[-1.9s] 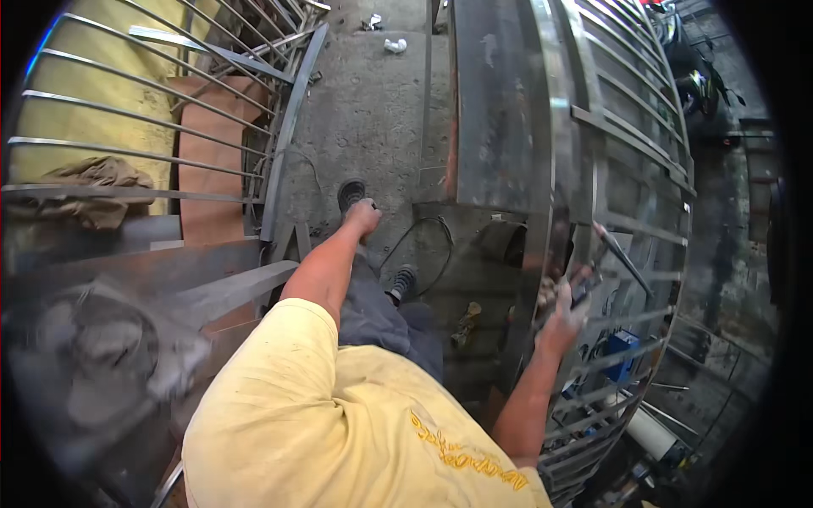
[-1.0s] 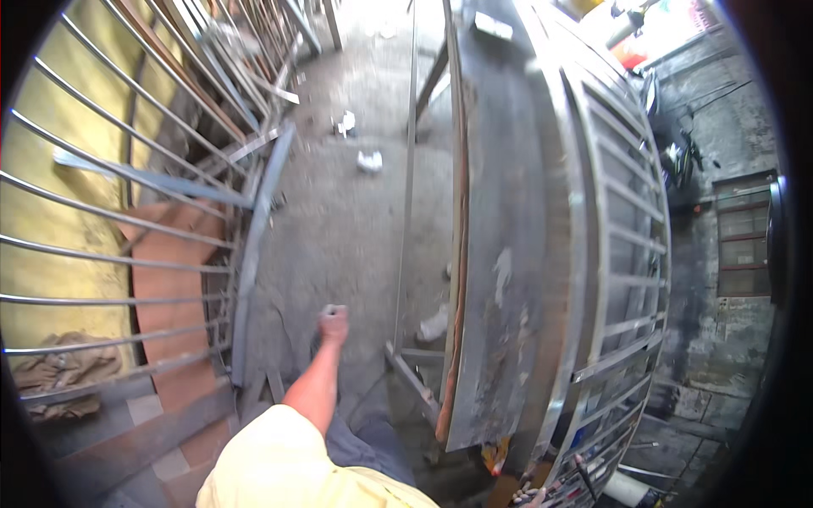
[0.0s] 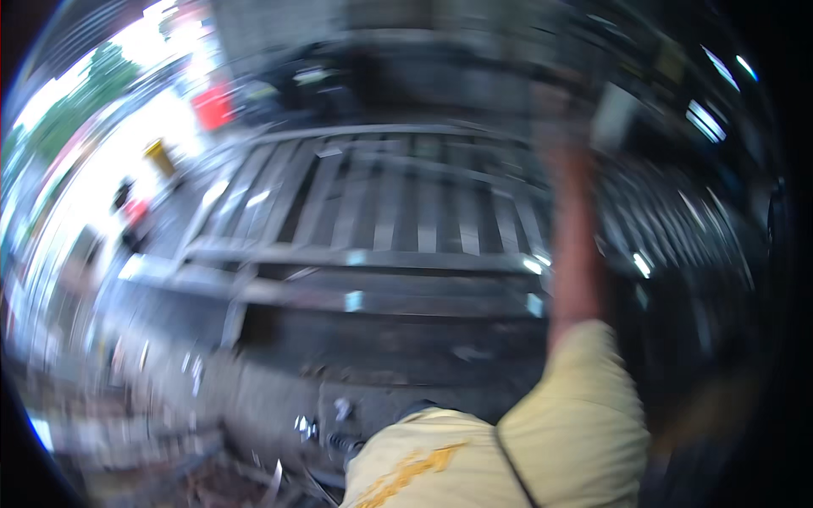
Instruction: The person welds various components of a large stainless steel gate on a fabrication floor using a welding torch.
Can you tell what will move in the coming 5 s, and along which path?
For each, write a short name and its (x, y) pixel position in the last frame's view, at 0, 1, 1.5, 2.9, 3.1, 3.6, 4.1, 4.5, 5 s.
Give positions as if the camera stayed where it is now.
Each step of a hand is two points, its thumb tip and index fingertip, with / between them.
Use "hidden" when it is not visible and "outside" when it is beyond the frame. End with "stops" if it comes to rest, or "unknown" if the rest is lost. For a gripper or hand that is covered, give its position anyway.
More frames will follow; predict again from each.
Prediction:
TIG welding torch with pink nozzle: (559, 79) (211, 245) (250, 248) (238, 256) (212, 261) (223, 225) (213, 219) (213, 249) (207, 255)
left hand: (197, 485)/(183, 489) (143, 321)/(145, 322) (152, 269)/(156, 283) (162, 262)/(161, 277) (162, 265)/(162, 278) (166, 257)/(167, 271) (164, 259)/(165, 268) stops
right hand: (534, 120)/(547, 101) (210, 262)/(218, 254) (251, 255)/(257, 239) (229, 263)/(245, 252) (203, 263)/(223, 256) (216, 232)/(228, 220) (208, 217)/(222, 210) (209, 246)/(225, 240) (208, 260)/(219, 249)

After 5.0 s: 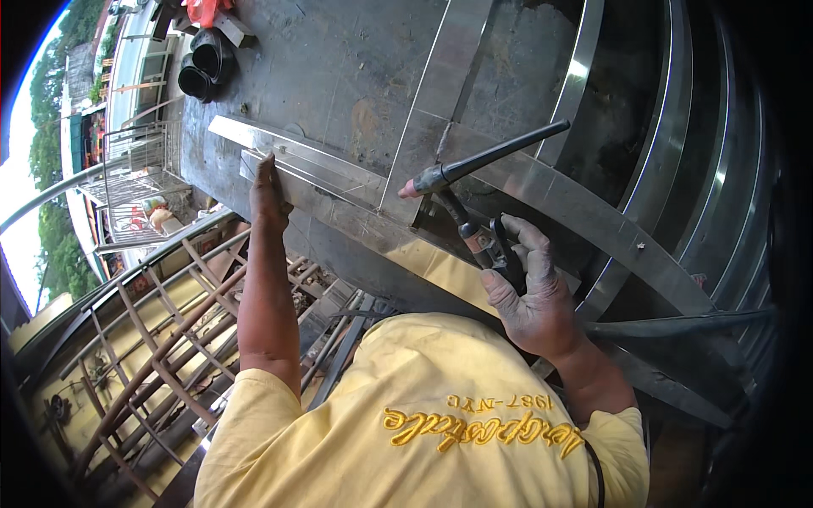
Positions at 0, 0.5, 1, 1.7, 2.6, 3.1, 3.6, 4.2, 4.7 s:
TIG welding torch with pink nozzle: (475, 236) (477, 220) (476, 224) (474, 223) (442, 216) (440, 184) (448, 220) (501, 216) (500, 216)
thin filler rod: (286, 165) (285, 163) (284, 154) (271, 237) hidden hidden hidden (277, 181) (283, 128)
left hand: (270, 152)/(281, 156) (265, 150)/(279, 148) (268, 143)/(283, 152) (348, 217)/(354, 183) (320, 198)/(326, 192) (295, 170)/(296, 153) (287, 196)/(286, 192) (315, 195)/(315, 187) (337, 143)/(328, 132)
right hand: (492, 272)/(512, 215) (495, 260)/(513, 204) (491, 260)/(508, 206) (489, 259)/(504, 206) (443, 251)/(469, 193) (434, 215)/(471, 154) (445, 227)/(450, 197) (506, 246)/(540, 202) (505, 251)/(537, 201)

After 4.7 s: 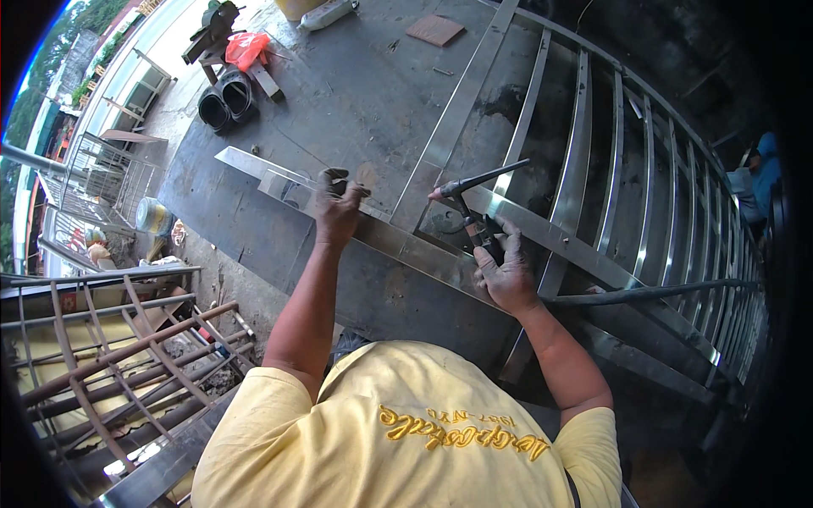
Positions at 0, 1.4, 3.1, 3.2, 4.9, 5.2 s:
TIG welding torch with pink nozzle: (474, 229) (467, 238) (458, 246) stops
thin filler rod: (318, 160) (327, 181) stops
left hand: (356, 182)/(350, 173) (370, 216)/(373, 220) stops
right hand: (480, 252)/(497, 217) (482, 265)/(485, 229) (476, 272)/(469, 238) stops

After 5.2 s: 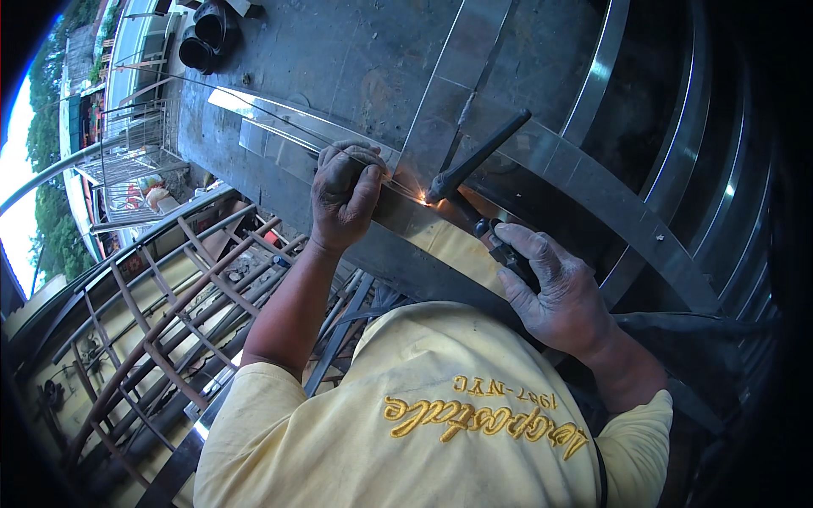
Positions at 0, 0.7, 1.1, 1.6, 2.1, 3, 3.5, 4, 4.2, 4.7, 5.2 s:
TIG welding torch with pink nozzle: (489, 232) (488, 233) (499, 222) (501, 216) (507, 196) (604, 141) (650, 84) (669, 72) (647, 58) (603, 77) (600, 94)
thin filler rod: (305, 132) (304, 131) (326, 115) hidden hidden (199, 190) (247, 168) (221, 153) (246, 144) (243, 113) (243, 113)
left hand: (372, 169)/(380, 171) (374, 170)/(380, 168) (379, 153)/(386, 149) (447, 99)/(442, 94) (517, 40)/(504, 41) (209, 185)/(211, 179) (283, 160)/(288, 156) (246, 168)/(251, 168) (268, 172)/(273, 168) (272, 166)/(267, 139) (311, 172)/(320, 146)
right hand: (508, 275)/(506, 225) (509, 277)/(502, 230) (516, 266)/(526, 214) (515, 259)/(535, 207) (520, 231)/(535, 189) (612, 175)/(648, 129) (665, 119)/(708, 103) (684, 105)/(734, 105) (663, 97)/(711, 82) (625, 128)/(660, 87) (508, 278)/(518, 212)

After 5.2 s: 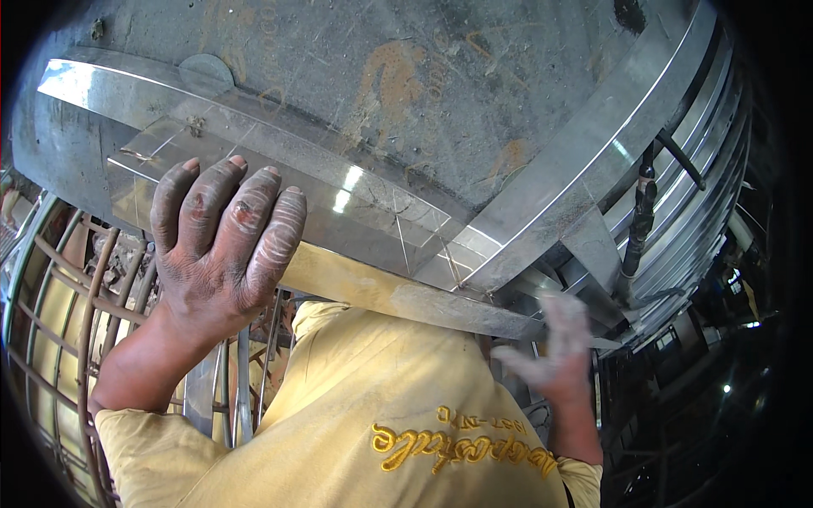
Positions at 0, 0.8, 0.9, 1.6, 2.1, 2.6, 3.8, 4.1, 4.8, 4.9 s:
TIG welding torch with pink nozzle: (645, 188) (645, 188) (645, 188) (645, 188) (645, 188) (694, 269) (541, 389) (587, 380) (566, 361) (563, 381)
polished stainless steel square tube: (381, 277) (397, 235) (418, 223) (437, 258) (437, 286) (433, 461) stops
left hand: (267, 235)/(286, 192) (274, 219)/(295, 175) (301, 206)/(328, 162) (249, 48)/(239, 73) (254, 85)/(204, 124) (330, 263)/(195, 160) (642, 409)/(655, 371) (569, 416)/(566, 354) (503, 364)/(509, 348) (511, 375)/(517, 359)
right hand: (526, 329)/(555, 289) (510, 296)/(534, 286) (512, 298)/(540, 288) (499, 262)/(529, 259) (563, 261)/(598, 226) (675, 285)/(681, 259) (539, 385)/(548, 361) (575, 386)/(567, 365) (569, 373)/(557, 349) (570, 377)/(558, 352)

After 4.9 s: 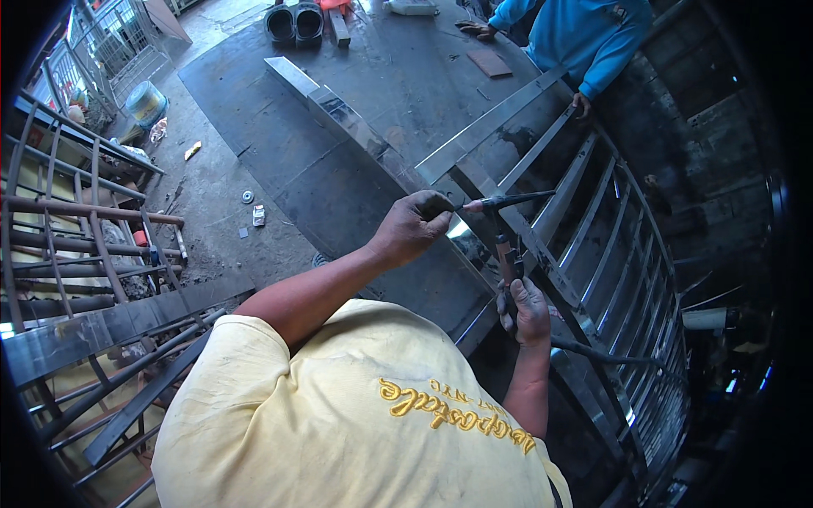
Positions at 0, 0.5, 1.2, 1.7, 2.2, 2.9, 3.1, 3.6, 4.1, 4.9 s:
TIG welding torch with pink nozzle: (504, 251) (505, 255) (519, 264) (515, 262) (495, 274) (525, 263) (525, 266) (535, 280) (545, 272) (457, 282)
left hand: (451, 215)/(452, 212) (456, 214)/(457, 213) (479, 216)/(476, 210) (490, 197)/(488, 183) (461, 214)/(461, 206) (489, 215)/(486, 209) (484, 218)/(482, 208) (498, 231)/(494, 217) (494, 220)/(498, 209) (455, 246)/(452, 229)
right hand: (520, 278)/(504, 285) (513, 285)/(502, 287) (520, 292)/(510, 288) (509, 294)/(507, 293) (494, 298)/(500, 293) (527, 296)/(515, 291) (524, 298)/(514, 294) (528, 308)/(517, 300) (539, 306)/(525, 298) (465, 309)/(478, 303)

